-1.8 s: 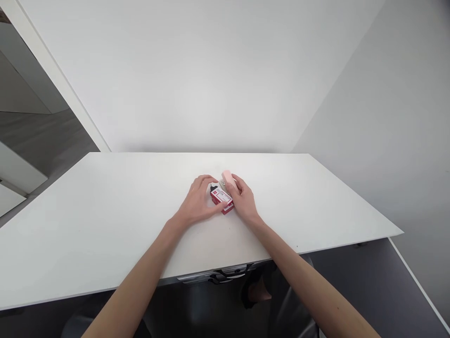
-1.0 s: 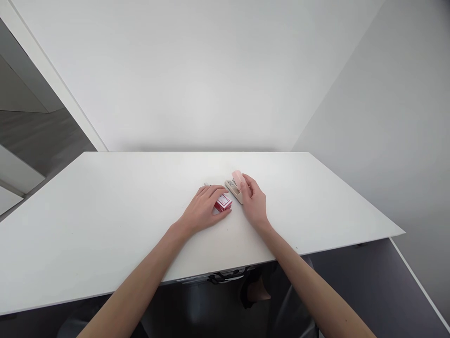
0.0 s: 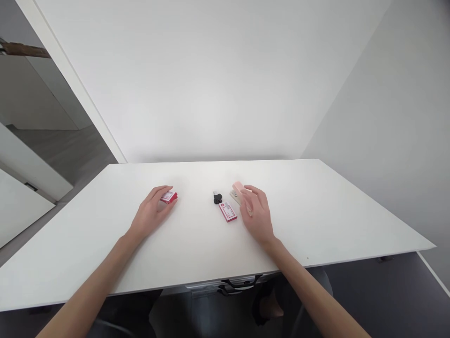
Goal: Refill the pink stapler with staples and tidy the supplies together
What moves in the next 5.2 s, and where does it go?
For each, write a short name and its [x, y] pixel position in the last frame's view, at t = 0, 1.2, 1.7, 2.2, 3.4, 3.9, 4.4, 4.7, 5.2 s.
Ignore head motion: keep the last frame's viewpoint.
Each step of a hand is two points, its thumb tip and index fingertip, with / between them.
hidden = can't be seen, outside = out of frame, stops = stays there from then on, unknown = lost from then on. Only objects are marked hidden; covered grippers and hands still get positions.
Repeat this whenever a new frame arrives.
red and white staple box: [169, 197] [148, 215] [157, 216] [145, 200] [131, 208] stops
red and white staple box: hidden [163, 206] [166, 208] [152, 194] [140, 200] stops
red and white staple box: [227, 211] [170, 201] hidden hidden [150, 192] stops
black staple remover: [217, 197] [217, 197] [217, 197] [217, 197] [217, 197] [217, 197] [214, 190] [202, 180] [175, 177]
left hand: [174, 200]/[173, 189] [160, 222]/[155, 195] [171, 215]/[173, 201] [157, 196]/[152, 187] [190, 190]/[192, 186] [201, 197]/[206, 194] [205, 194]/[208, 192] [199, 181]/[201, 186] [174, 180]/[175, 179]
right hand: [244, 202]/[239, 191] [176, 219]/[171, 198] [179, 217]/[172, 195] [196, 184]/[189, 195] [213, 190]/[207, 187] [193, 191]/[195, 204] [196, 187]/[194, 200] [208, 182]/[206, 192] [207, 184]/[209, 191]

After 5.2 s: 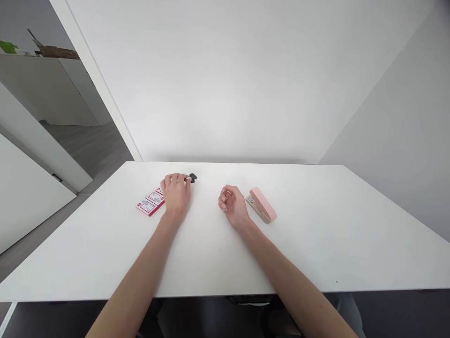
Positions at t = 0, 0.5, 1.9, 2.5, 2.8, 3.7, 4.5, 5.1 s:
pink stapler: [262, 205] [262, 205] [260, 200] [240, 197] [239, 198] [240, 200] [243, 200] [244, 201]
black staple remover: [192, 177] [181, 181] [173, 185] stops
left hand: [190, 180]/[191, 179] [177, 183]/[179, 185] [200, 185]/[201, 179] [233, 200]/[234, 198] [237, 202]/[233, 204] [240, 205]/[231, 207] [240, 208]/[234, 207] [239, 209]/[237, 207]
right hand: [226, 187]/[227, 194] [226, 186]/[227, 194] [259, 204]/[261, 199] [243, 198]/[240, 196] [241, 201]/[238, 197] [241, 200]/[240, 198] [247, 195]/[242, 192] [248, 195]/[242, 192]

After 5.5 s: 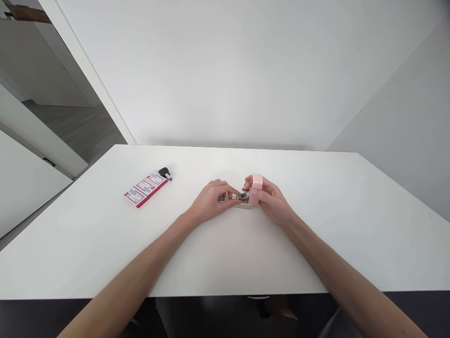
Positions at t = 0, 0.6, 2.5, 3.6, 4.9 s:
red and white staple box: [136, 196] [136, 196] [127, 170] [148, 208] [244, 244]
left hand: [239, 202]/[240, 197] [219, 182]/[222, 179] [136, 175]/[133, 167] [159, 227]/[142, 194] [245, 253]/[239, 229]
right hand: [251, 190]/[246, 184] [277, 170]/[258, 173] [273, 174]/[271, 178] [272, 176]/[269, 180] [253, 246]/[240, 243]

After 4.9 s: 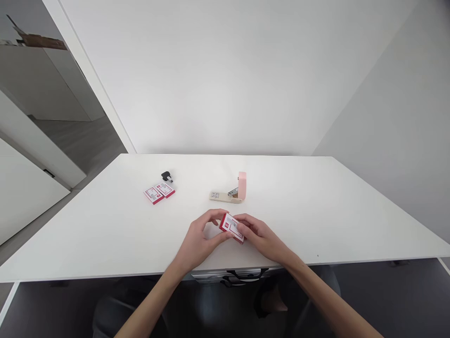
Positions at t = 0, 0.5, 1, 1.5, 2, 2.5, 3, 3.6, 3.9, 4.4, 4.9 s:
red and white staple box: [232, 226] [221, 219] [229, 220] [236, 215] [230, 222] [236, 219] [239, 221] [236, 227] [228, 220] [135, 214] [136, 213]
silver strip of staples: hidden hidden [216, 224] [216, 226] [216, 242] stops
left hand: [232, 230]/[228, 214] [223, 224]/[212, 212] [228, 228]/[221, 216] [222, 226]/[226, 218] [215, 222]/[221, 215] [223, 221]/[224, 216] [230, 228]/[230, 221] [234, 234]/[230, 223] [221, 224]/[220, 216] [122, 216]/[127, 213] [208, 247]/[210, 233]
right hand: [237, 224]/[229, 226] [234, 229]/[231, 222] [240, 219]/[234, 219] [249, 216]/[243, 213] [244, 226]/[236, 231] [247, 216]/[245, 218] [250, 216]/[250, 215] [244, 223]/[237, 216] [242, 223]/[239, 205] [241, 225]/[236, 215] [242, 223]/[237, 216]

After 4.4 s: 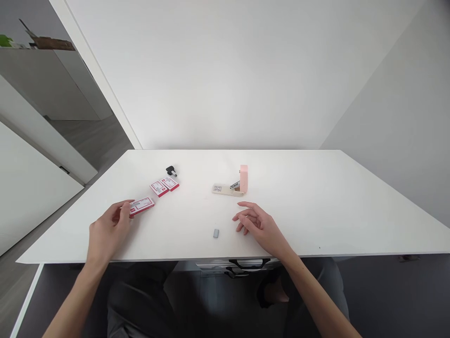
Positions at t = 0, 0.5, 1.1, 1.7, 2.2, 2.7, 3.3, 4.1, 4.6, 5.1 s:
silver strip of staples: [216, 233] [216, 233] [216, 223] [226, 182] stops
left hand: [129, 206]/[133, 205] [209, 236]/[212, 224] [216, 224]/[218, 222] [229, 182]/[230, 183] [232, 181]/[233, 184] [231, 181]/[233, 183] [232, 183]/[233, 183] [233, 187]/[234, 184] [230, 183]/[232, 184] [229, 183]/[231, 183]
right hand: [241, 215]/[237, 207] [242, 214]/[238, 207] [243, 213]/[238, 211] [249, 196]/[249, 195] [238, 188]/[238, 176] [239, 187]/[238, 186] [239, 187]/[240, 186] [240, 185]/[241, 187] [241, 185]/[239, 182] [242, 184]/[238, 177]

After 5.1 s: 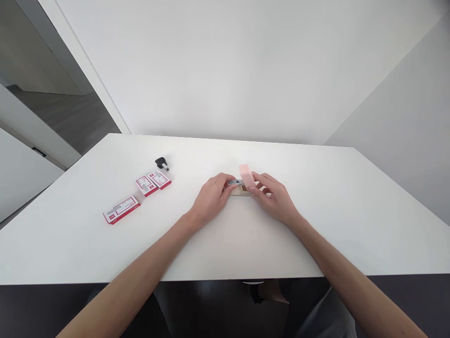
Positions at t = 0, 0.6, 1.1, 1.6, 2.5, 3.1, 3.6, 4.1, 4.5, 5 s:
pink stapler: [243, 184] [240, 181] [242, 181] [243, 181] [205, 168] [196, 166] [233, 190] [247, 189] [251, 192] [255, 193]
red and white staple box: [122, 209] [122, 209] [122, 209] [122, 209] [122, 209] [122, 209] [122, 209] [122, 209] [122, 209] [129, 202]
left hand: [234, 184]/[235, 184] [235, 186]/[234, 170] [219, 186]/[242, 170] [221, 185]/[239, 174] [202, 170]/[202, 163] [194, 168]/[194, 163] [228, 184]/[228, 172] [219, 176]/[221, 169] [205, 175]/[205, 167] [145, 197]/[135, 182]
right hand: [251, 187]/[244, 177] [253, 187]/[245, 175] [254, 185]/[249, 173] [254, 186]/[249, 175] [253, 190]/[249, 176] [255, 189]/[250, 181] [248, 196]/[248, 176] [251, 199]/[253, 190] [255, 195]/[257, 174] [247, 206]/[245, 176]

